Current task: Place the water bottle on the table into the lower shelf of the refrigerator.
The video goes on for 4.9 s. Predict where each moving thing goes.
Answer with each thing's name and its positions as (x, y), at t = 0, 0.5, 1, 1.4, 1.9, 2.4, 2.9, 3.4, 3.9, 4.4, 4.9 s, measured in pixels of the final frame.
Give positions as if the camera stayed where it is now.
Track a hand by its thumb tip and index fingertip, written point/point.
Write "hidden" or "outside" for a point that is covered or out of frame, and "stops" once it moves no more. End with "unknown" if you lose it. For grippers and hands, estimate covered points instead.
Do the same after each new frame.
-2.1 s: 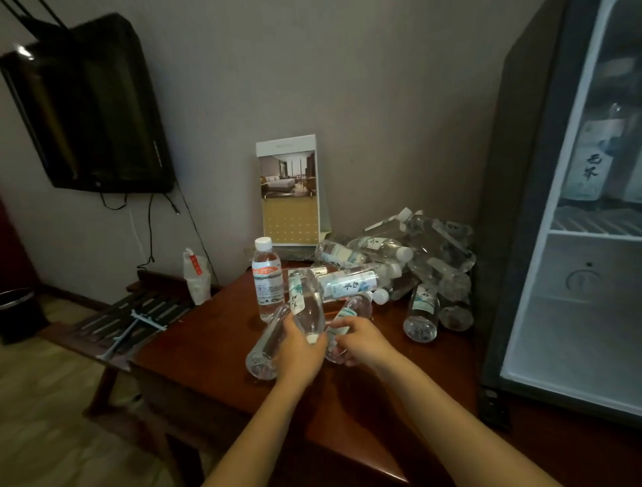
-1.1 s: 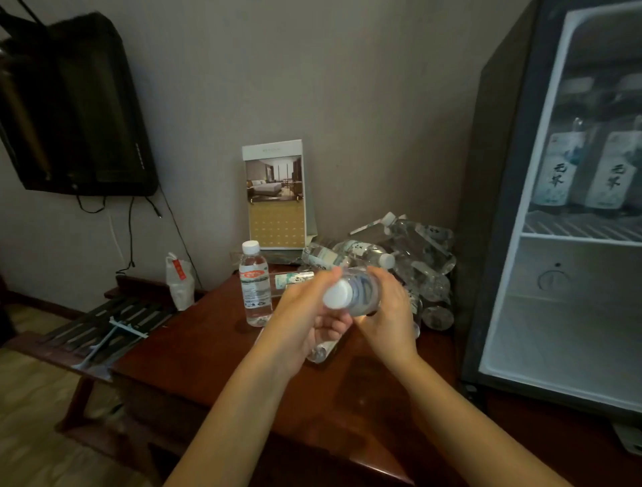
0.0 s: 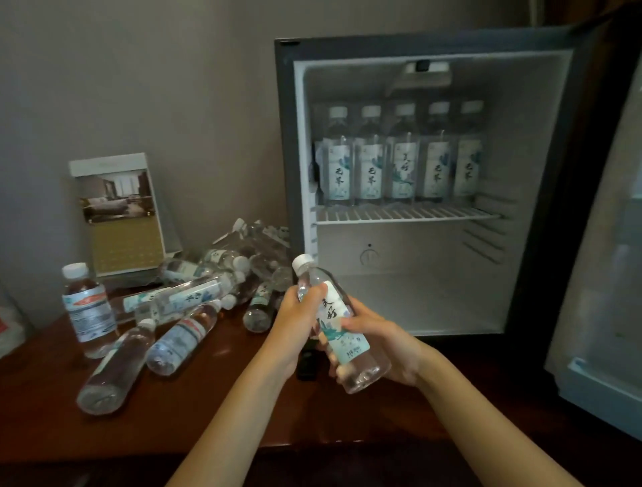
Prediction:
clear water bottle with white and teal label: (339, 323) (416, 303) (432, 270) (440, 259) (444, 252) stops
clear water bottle with white and teal label: (183, 339) (183, 339) (183, 339) (183, 339) (183, 339) (183, 339) (183, 339) (183, 339) (192, 329) (207, 330) (219, 348)
left hand: (325, 283)/(326, 282) (415, 275)/(401, 262) (440, 271)/(434, 248) (438, 268)/(430, 254) (441, 256)/(431, 248) (438, 253)/(430, 259) (426, 268)/(418, 257) (347, 311)/(359, 307) (198, 332)/(199, 322) (205, 341)/(179, 327) (209, 348)/(204, 345)
right hand: (336, 322)/(318, 295) (406, 328)/(414, 276) (418, 285)/(434, 248) (434, 271)/(438, 258) (450, 263)/(448, 268) (448, 262)/(445, 267) (450, 270)/(447, 273) (375, 314)/(363, 313) (253, 346)/(235, 351) (229, 342)/(218, 339) (219, 325)/(239, 313)

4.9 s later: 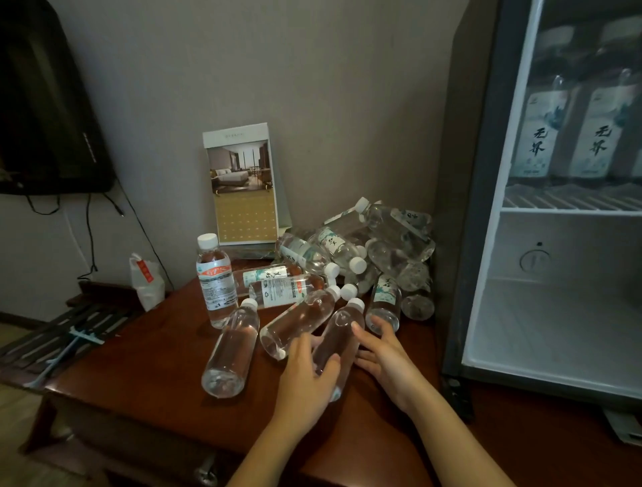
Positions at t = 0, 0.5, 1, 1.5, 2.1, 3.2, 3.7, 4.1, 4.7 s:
clear water bottle with white and teal label: (338, 346) (364, 346) (343, 347) (388, 363) (512, 369) outside (640, 266) (637, 263) (637, 270)
left hand: (335, 350)/(330, 346) (372, 370)/(347, 316) (373, 393)/(309, 310) (387, 389)/(381, 353) (515, 407)/(498, 371) outside (634, 278)/(618, 261) (619, 273)/(618, 256) (602, 298)/(594, 279)
right hand: (347, 325)/(364, 311) (349, 334)/(364, 314) (336, 382)/(336, 319) (383, 397)/(385, 345) (499, 408)/(504, 336) outside (636, 286)/(634, 292) (627, 282)/(627, 299) (641, 296)/(624, 308)

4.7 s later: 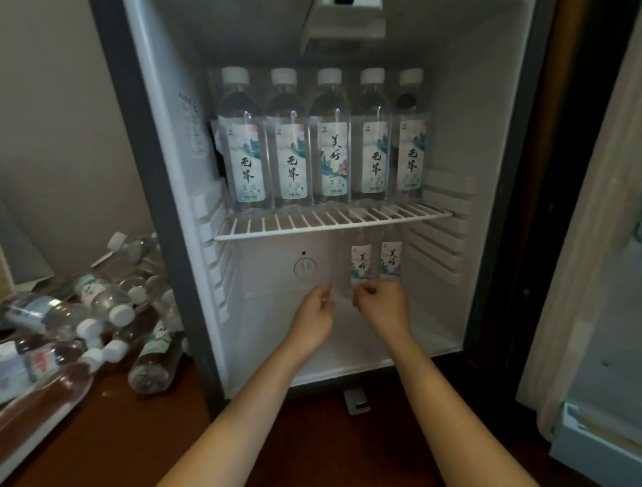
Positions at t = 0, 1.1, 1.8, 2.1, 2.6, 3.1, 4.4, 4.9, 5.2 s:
clear water bottle with white and teal label: (156, 354) (149, 351) (135, 380) (120, 401) (101, 401) (81, 386) (62, 386) (234, 355) (308, 311)
left hand: (332, 295)/(331, 278) (113, 350)/(123, 346) (125, 352)/(147, 354) (116, 362)/(125, 363) (95, 357)/(99, 364) (62, 349)/(65, 343) (64, 370)/(75, 340) (223, 360)/(216, 322) (304, 322)/(295, 289)
right hand: (356, 286)/(349, 298) (133, 372)/(173, 339) (114, 382)/(169, 354) (101, 393)/(128, 376) (99, 391)/(63, 412) (76, 413)/(82, 376) (61, 440)/(91, 359) (232, 405)/(248, 335) (297, 352)/(311, 301)

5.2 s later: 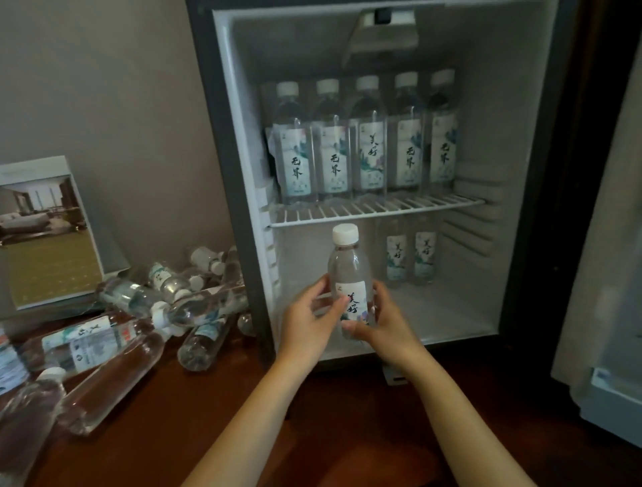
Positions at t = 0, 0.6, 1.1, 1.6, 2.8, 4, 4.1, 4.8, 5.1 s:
clear water bottle with white and teal label: (351, 286) (369, 260) (366, 253) stops
clear water bottle with white and teal label: (25, 427) hidden hidden hidden (13, 435) (85, 404) (105, 399) (279, 345) (343, 295)
left hand: (347, 297)/(338, 270) (366, 267)/(357, 255) (364, 260)/(355, 251) (359, 272)/(351, 256) (4, 434)/outside (137, 469)/(63, 399) (154, 459)/(96, 392) (306, 381)/(270, 325) (365, 325)/(331, 278)
right hand: (340, 325)/(352, 281) (364, 278)/(365, 272) (371, 265)/(374, 268) (380, 274)/(376, 277) (109, 414)/(98, 434) (85, 457)/(87, 376) (107, 444)/(109, 365) (293, 352)/(286, 306) (357, 304)/(361, 266)

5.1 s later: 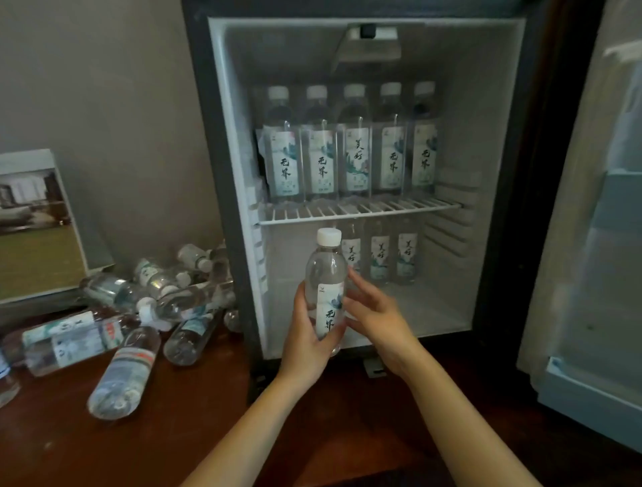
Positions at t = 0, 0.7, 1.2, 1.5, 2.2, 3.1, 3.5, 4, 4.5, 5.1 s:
clear water bottle with white and teal label: (327, 291) (326, 264) (322, 255) stops
clear water bottle with white and teal label: (125, 372) (125, 372) (125, 372) (125, 372) (125, 372) (134, 381) (132, 409) (108, 414) (144, 395) (286, 310)
left hand: (348, 320)/(317, 275) (344, 282)/(319, 262) (341, 276)/(316, 258) (340, 277)/(317, 261) (324, 298)/(311, 269) (130, 398)/(109, 385) (108, 412)/(123, 377) (108, 420)/(104, 397) (141, 422)/(121, 377) (304, 342)/(267, 294)
right hand: (340, 299)/(345, 264) (345, 279)/(340, 258) (342, 278)/(333, 251) (345, 283)/(336, 252) (341, 296)/(324, 287) (147, 374)/(155, 362) (159, 390)/(149, 360) (147, 407)/(145, 371) (133, 395)/(142, 356) (283, 324)/(292, 291)

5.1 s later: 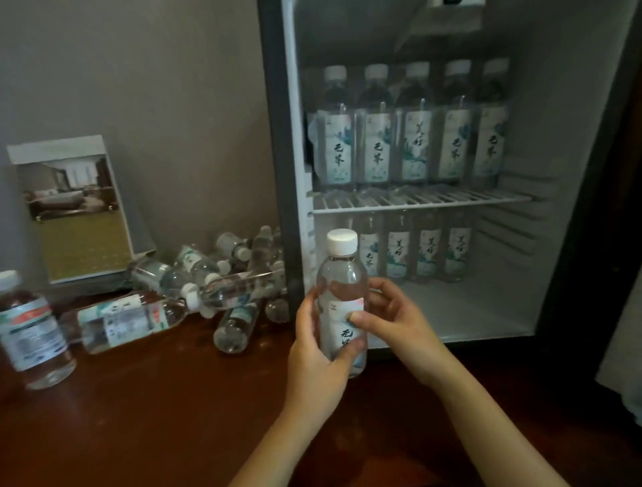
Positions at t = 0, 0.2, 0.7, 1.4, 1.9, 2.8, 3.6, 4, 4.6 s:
clear water bottle with white and teal label: (342, 304) (367, 271) (344, 249) (338, 247) (339, 254) stops
clear water bottle with white and teal label: (241, 288) (241, 288) (241, 288) (241, 288) (241, 288) (241, 288) (239, 287) (239, 288) (201, 308)
left hand: (360, 339)/(326, 287) (383, 295)/(349, 251) (351, 269)/(322, 243) (348, 272)/(315, 252) (365, 291)/(342, 258) (195, 355)/(191, 328) (197, 303)/(182, 299) (202, 303)/(195, 293) (149, 286)/(162, 290)
right hand: (342, 319)/(348, 285) (371, 282)/(370, 259) (353, 264)/(356, 254) (359, 276)/(347, 259) (382, 289)/(367, 279) (240, 352)/(221, 352) (248, 311)/(257, 274) (243, 318)/(247, 274) (239, 331)/(237, 280)

